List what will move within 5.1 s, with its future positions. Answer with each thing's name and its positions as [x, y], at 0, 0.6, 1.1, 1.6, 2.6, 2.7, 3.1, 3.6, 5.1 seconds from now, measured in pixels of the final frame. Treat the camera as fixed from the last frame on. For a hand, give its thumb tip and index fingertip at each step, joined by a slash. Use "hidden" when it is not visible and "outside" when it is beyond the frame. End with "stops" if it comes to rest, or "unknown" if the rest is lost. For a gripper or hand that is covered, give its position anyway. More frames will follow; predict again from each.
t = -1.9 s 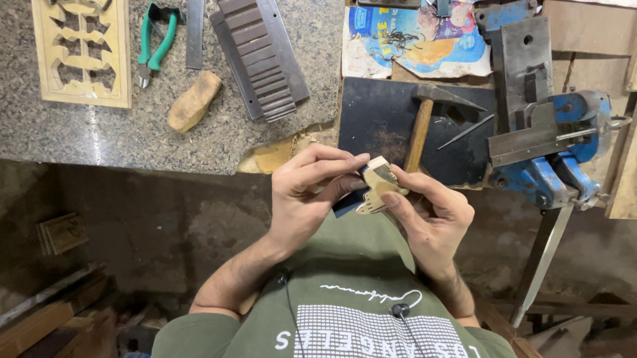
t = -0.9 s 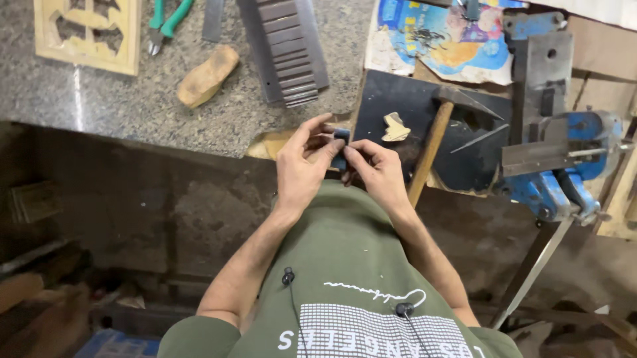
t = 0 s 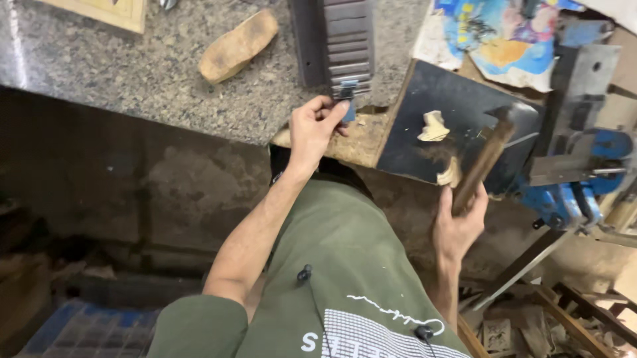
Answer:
bent blue steel strip: [347, 99] [354, 99] [356, 100] [352, 101] [352, 100] [354, 107] [398, 152] [433, 179] [497, 230]
small shaped plywood template: [433, 127] [433, 127] [433, 127] [433, 127] [433, 127] [433, 127] [433, 127] [433, 127] [471, 197]
wooden-handled hammer: [486, 159] [399, 164] [401, 169] [415, 192] [431, 170] [450, 157] [494, 166] stops
left hand: [345, 101]/[344, 106] [352, 104]/[351, 112] [353, 102]/[353, 110] [347, 104]/[347, 111] [349, 105]/[351, 109] [352, 113]/[354, 115] [391, 158]/[394, 150] [426, 171]/[432, 153] [492, 199]/[523, 192]
right hand: [449, 187]/[474, 177] [379, 208]/[405, 191] [382, 213]/[405, 196] [377, 214]/[408, 205] [410, 205]/[438, 187] [439, 193]/[470, 174] [437, 196]/[448, 184] [420, 197]/[430, 202] [515, 227]/[531, 206]

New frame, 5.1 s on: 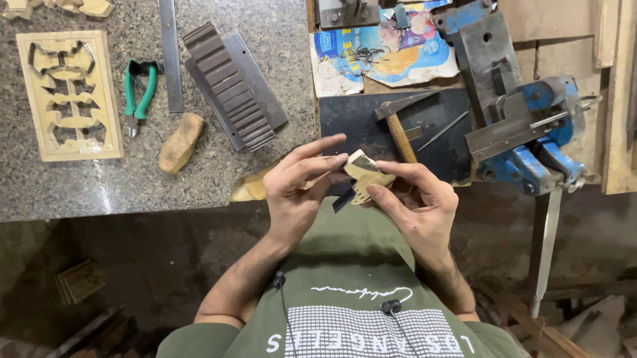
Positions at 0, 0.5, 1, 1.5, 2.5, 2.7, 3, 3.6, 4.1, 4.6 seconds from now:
bent blue steel strip: [345, 195] [353, 201] [369, 189] [370, 161] [382, 182] [387, 181] [385, 185] [385, 182] [375, 181] [363, 179]
small shaped plywood template: [366, 176] [372, 181] [388, 188] [387, 179] [394, 189] [400, 190] [400, 193] [399, 191] [392, 192] [383, 191]
left hand: [336, 173]/[341, 159] [352, 182]/[349, 169] [362, 188]/[366, 168] [362, 183]/[371, 178] [376, 197]/[379, 187] [374, 202]/[383, 191] [374, 203]/[380, 190] [374, 200]/[380, 192] [370, 199]/[367, 193] [363, 197]/[361, 193]
right hand: [374, 187]/[379, 165] [380, 200]/[389, 171] [389, 201]/[397, 180] [415, 177]/[391, 178] [407, 184]/[393, 188] [418, 184]/[398, 186] [414, 186]/[397, 186] [413, 183]/[396, 185] [405, 182]/[390, 188] [395, 180]/[381, 186]

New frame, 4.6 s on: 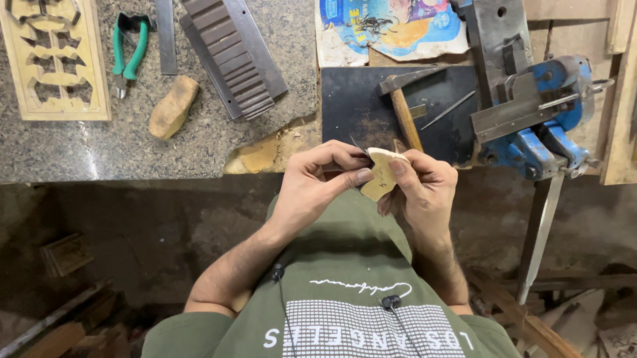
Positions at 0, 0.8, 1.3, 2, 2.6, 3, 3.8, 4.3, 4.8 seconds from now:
bent blue steel strip: [365, 156] [311, 139] [310, 140] [263, 115] [266, 105] [272, 101] [272, 103] [278, 102] [290, 140]
small shaped plywood template: [383, 173] [375, 117] [377, 106] stops
wooden-handled hammer: [405, 118] [405, 118] [405, 118] [406, 114] [332, 143] [338, 143] [332, 141] [362, 133] [420, 120]
left hand: [364, 175]/[362, 171] [308, 139]/[307, 135] [301, 148]/[291, 135] [269, 122]/[271, 117] [268, 113]/[273, 118] [274, 110]/[277, 116] [276, 109]/[280, 116] [280, 112]/[286, 118] [273, 143]/[289, 148]
right hand: [398, 158]/[383, 165] [377, 107]/[387, 108] [321, 157]/[320, 154] [405, 139]/[421, 125] [335, 185]/[348, 154] [326, 178]/[338, 151] [329, 181]/[340, 155] [351, 170]/[357, 138] [406, 134]/[414, 109]

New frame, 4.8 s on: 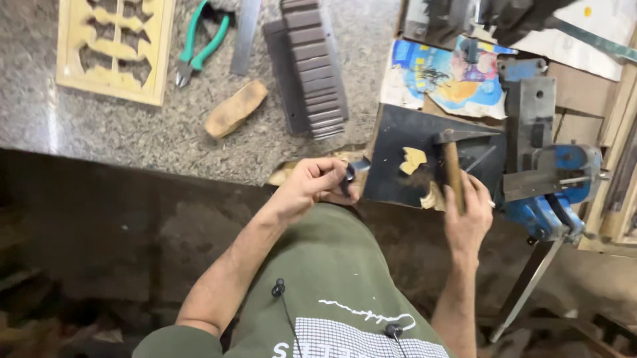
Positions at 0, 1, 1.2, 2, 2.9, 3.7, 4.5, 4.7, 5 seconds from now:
bent blue steel strip: [353, 171] [365, 171] [379, 176] [404, 178] [349, 169] [288, 169] [345, 132] stops
small shaped plywood template: [412, 160] [390, 154] [392, 163] [408, 179] [391, 152] stops
wooden-handled hammer: [453, 171] [430, 158] [430, 158] [430, 158] [430, 158] [430, 158] [450, 154] [449, 155] [421, 164]
grooved steel forming block: [311, 69] [311, 69] [311, 69] [311, 69] [311, 69] [279, 70] [296, 76] stops
left hand: [339, 170]/[349, 178] [369, 170]/[365, 155] [383, 175]/[377, 155] [421, 191]/[408, 164] [358, 171]/[348, 160] [294, 181]/[277, 168] [355, 143]/[355, 139] stops
right hand: [443, 182]/[459, 163] [392, 165]/[411, 145] [405, 165]/[414, 149] [432, 188]/[435, 165] [381, 168]/[376, 155] [290, 127]/[287, 69] [445, 180]/[461, 149] [444, 185]/[463, 151] [421, 187]/[432, 159]

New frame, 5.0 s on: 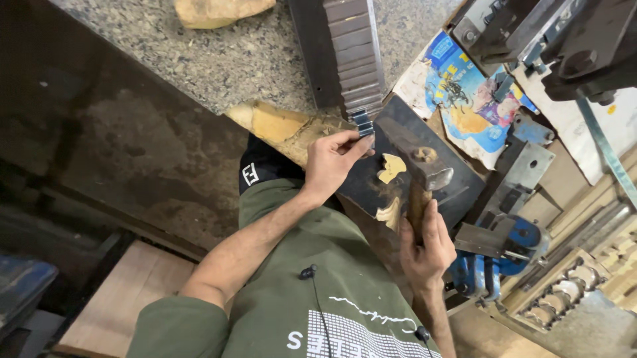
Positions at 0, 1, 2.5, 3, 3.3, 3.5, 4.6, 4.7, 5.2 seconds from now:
bent blue steel strip: [363, 124] [357, 129] [388, 206] [367, 172] [373, 173] [387, 178] [406, 207] [411, 215] [414, 233]
small shaped plywood template: [391, 167] [391, 167] [391, 167] [391, 167] [389, 180] [395, 189] [420, 223] [425, 230] [427, 247]
wooden-handled hammer: [421, 197] [398, 186] [466, 178] stops
left hand: [368, 141]/[369, 140] [364, 142]/[366, 139] [379, 181]/[380, 191] [369, 182]/[370, 172] [376, 183]/[377, 175] [391, 194]/[392, 183] [409, 223]/[407, 215] [412, 229]/[412, 224] [414, 241]/[422, 231]
right hand: [406, 217]/[434, 198] [388, 211]/[404, 190] [398, 216]/[414, 217] [390, 194]/[419, 178] [390, 188]/[406, 174] [399, 205]/[417, 184] [406, 240]/[459, 216] [410, 245]/[465, 224] [411, 266]/[470, 239]

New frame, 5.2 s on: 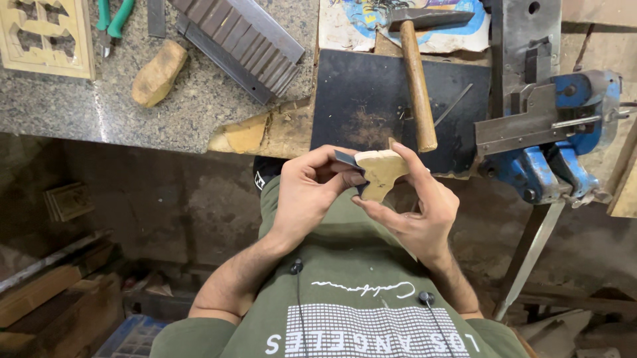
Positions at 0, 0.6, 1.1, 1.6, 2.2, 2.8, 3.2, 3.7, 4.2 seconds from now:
bent blue steel strip: [351, 165] [331, 130] [286, 90] [283, 85] [286, 85] [282, 87] [279, 85] [275, 99] [327, 118]
small shaped plywood template: [380, 172] [355, 139] [372, 107] stops
wooden-handled hammer: [415, 72] [415, 72] [415, 72] [416, 53] [365, 126] [352, 125] [359, 135] [413, 113] [425, 98]
left hand: [358, 173]/[360, 159] [340, 153]/[333, 141] [290, 106]/[289, 99] [289, 97]/[289, 100] [294, 96]/[296, 109] [290, 97]/[290, 107] [283, 95]/[286, 105] [283, 107]/[285, 116] [331, 129]/[322, 129]
right hand: [359, 199]/[398, 140] [347, 167]/[372, 120] [384, 113]/[409, 85] [423, 77]/[435, 51] [378, 156]/[378, 124] [373, 156]/[368, 125] [365, 160]/[358, 130] [412, 141]/[418, 109] [376, 129]/[382, 98]

